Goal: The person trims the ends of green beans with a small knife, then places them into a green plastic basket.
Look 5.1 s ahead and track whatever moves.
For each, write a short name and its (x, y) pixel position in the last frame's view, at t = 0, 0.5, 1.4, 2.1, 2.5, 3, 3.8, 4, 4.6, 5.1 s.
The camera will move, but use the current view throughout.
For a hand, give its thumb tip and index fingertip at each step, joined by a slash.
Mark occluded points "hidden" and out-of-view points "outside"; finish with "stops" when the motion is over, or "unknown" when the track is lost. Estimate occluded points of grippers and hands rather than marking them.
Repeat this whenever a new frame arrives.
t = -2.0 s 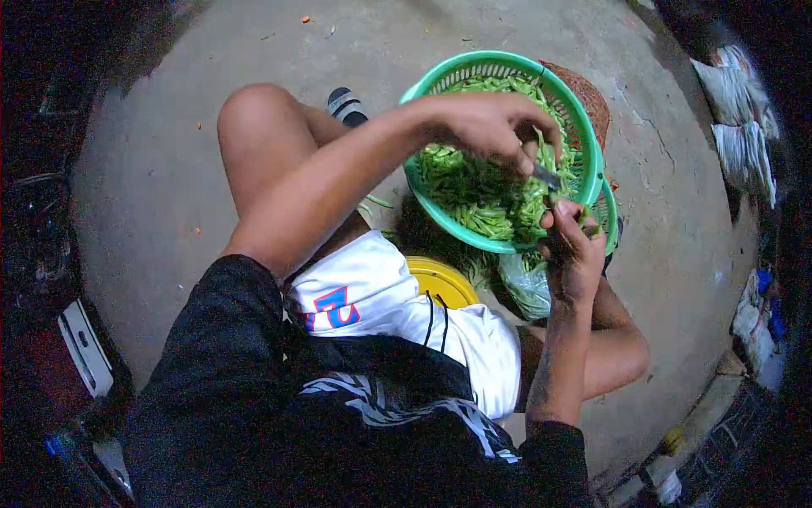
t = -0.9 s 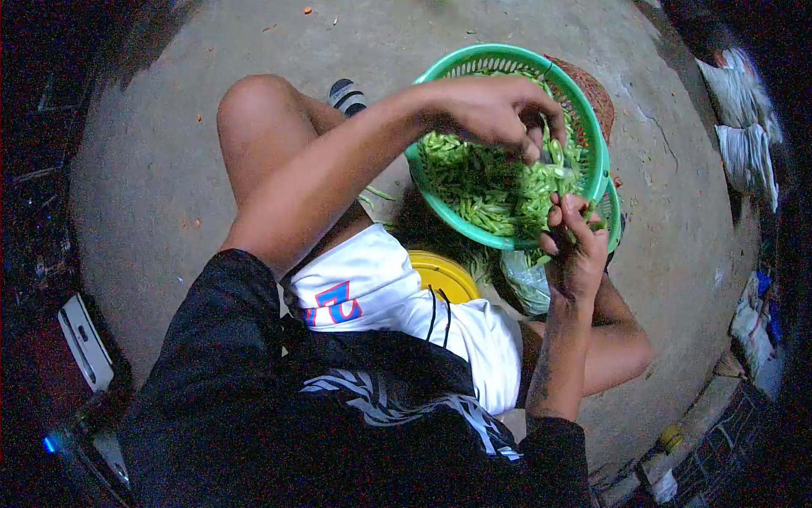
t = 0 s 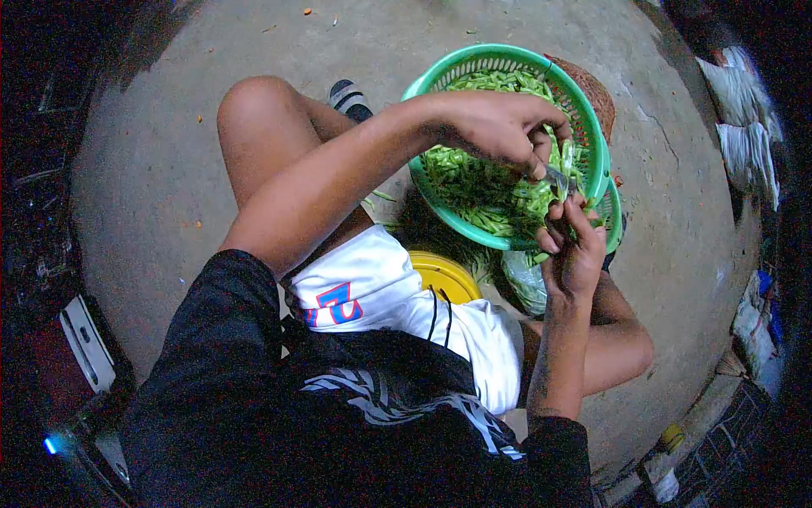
small knife: (556, 177) (558, 190) (552, 154) (546, 155) (538, 143) (547, 149) (552, 174) (539, 132) (559, 185) (559, 187)
handful of green beans: (566, 216) (565, 221) (562, 206) (560, 199) (559, 196) (560, 195) (561, 200) (563, 194) (564, 204) (564, 206)
left hand: (542, 180)/(562, 155) (538, 190)/(563, 176) (534, 154)/(558, 148) (529, 162)/(551, 150) (524, 149)/(550, 135) (527, 149)/(550, 136) (536, 170)/(556, 148) (533, 140)/(552, 122) (538, 181)/(560, 168) (537, 177)/(557, 170)
right hand: (572, 198)/(571, 200) (575, 197)/(568, 196) (572, 195)/(539, 178) (570, 192)/(549, 197) (571, 196)/(556, 205) (570, 194)/(558, 201) stops

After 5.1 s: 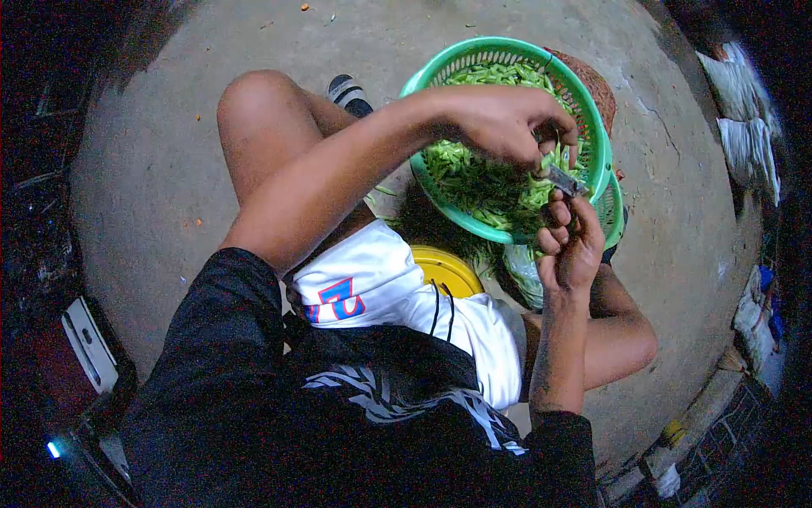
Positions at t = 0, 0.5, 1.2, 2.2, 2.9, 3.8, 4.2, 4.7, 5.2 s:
small knife: (562, 180) (571, 177) (556, 167) (559, 162) (557, 157) (562, 135) (559, 158) (558, 138) (560, 125)
handful of green beans: (567, 199) (572, 198) (548, 217) (553, 203) (558, 186) (565, 181) (552, 188) (562, 183) (563, 183)
left hand: (540, 170)/(560, 164) (536, 170)/(566, 166) (538, 163)/(558, 155) (534, 158)/(559, 149) (536, 150)/(555, 137) (538, 151)/(561, 138) (539, 160)/(561, 141) (538, 143)/(562, 137) (539, 133)/(563, 118)
right hand: (579, 193)/(561, 190) (585, 192)/(566, 189) (563, 180)/(545, 176) (566, 190)/(553, 184) (561, 195)/(554, 185) (566, 194)/(560, 186) (553, 194)/(546, 186) (561, 197)/(556, 187) (563, 199)/(559, 191)

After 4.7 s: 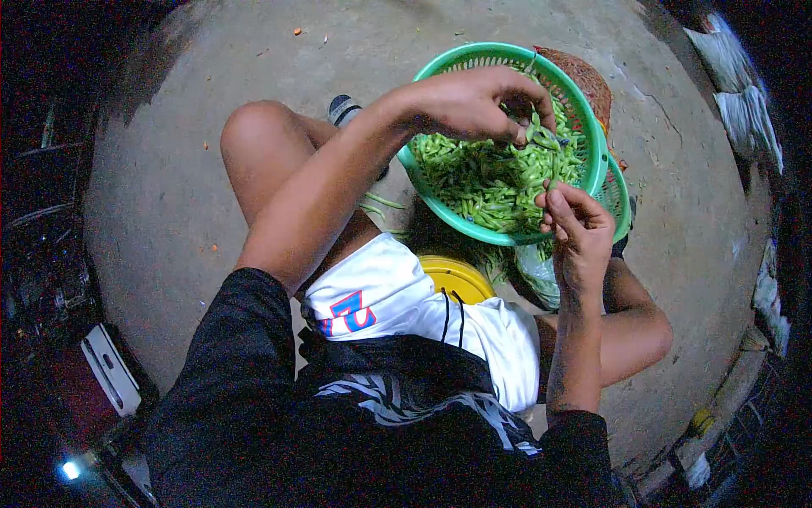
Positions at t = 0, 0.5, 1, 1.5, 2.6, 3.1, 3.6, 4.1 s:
small knife: (543, 135) (543, 122) (547, 150) (554, 169) (526, 125) (588, 133) (552, 121) (543, 104)
handful of green beans: hidden hidden hidden hidden (590, 194) (590, 194) (584, 171) (582, 177)
left hand: (523, 143)/(547, 133) (523, 132)/(546, 115) (524, 149)/(553, 137) (533, 170)/(559, 156) (498, 125)/(545, 104) (558, 121)/(585, 110) (537, 117)/(557, 106) (541, 111)/(530, 87)
right hand: (554, 193)/(549, 183) (556, 195)/(551, 187) (557, 196)/(553, 187) (560, 191)/(555, 182) (658, 135)/(655, 139) (583, 208)/(584, 207) (581, 182)/(589, 183) (576, 197)/(579, 198)

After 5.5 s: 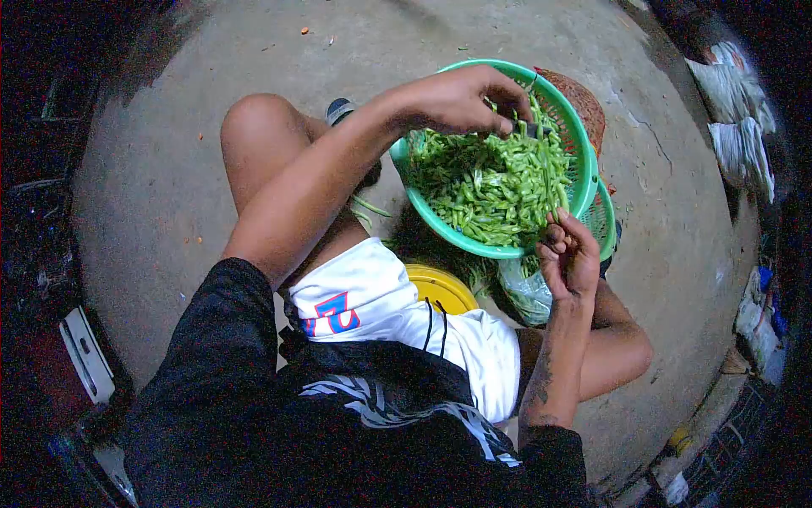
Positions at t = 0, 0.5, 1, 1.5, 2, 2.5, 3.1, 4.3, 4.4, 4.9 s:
small knife: (529, 130) (543, 169) (546, 186) (546, 182) (546, 195) (542, 157) (538, 168) (534, 168) (538, 189) (541, 160)
handful of green beans: (556, 199) (557, 206) (551, 209) (552, 203) (553, 216) (552, 200) (539, 200) (550, 198) (558, 206) (550, 200)
left hand: (511, 139)/(529, 127) (520, 168)/(544, 151) (523, 187)/(550, 173) (525, 179)/(553, 160) (525, 196)/(555, 180) (522, 163)/(550, 150) (515, 175)/(539, 155) (516, 176)/(540, 159) (519, 196)/(544, 182) (518, 172)/(544, 158)
right hand: (566, 210)/(551, 214) (568, 210)/(553, 211) (565, 207)/(548, 208) (565, 205)/(556, 203) (562, 206)/(553, 202) (563, 201)/(552, 196) (551, 200)/(523, 197) (559, 206)/(546, 206) (561, 204)/(548, 204) (558, 213)/(549, 205)

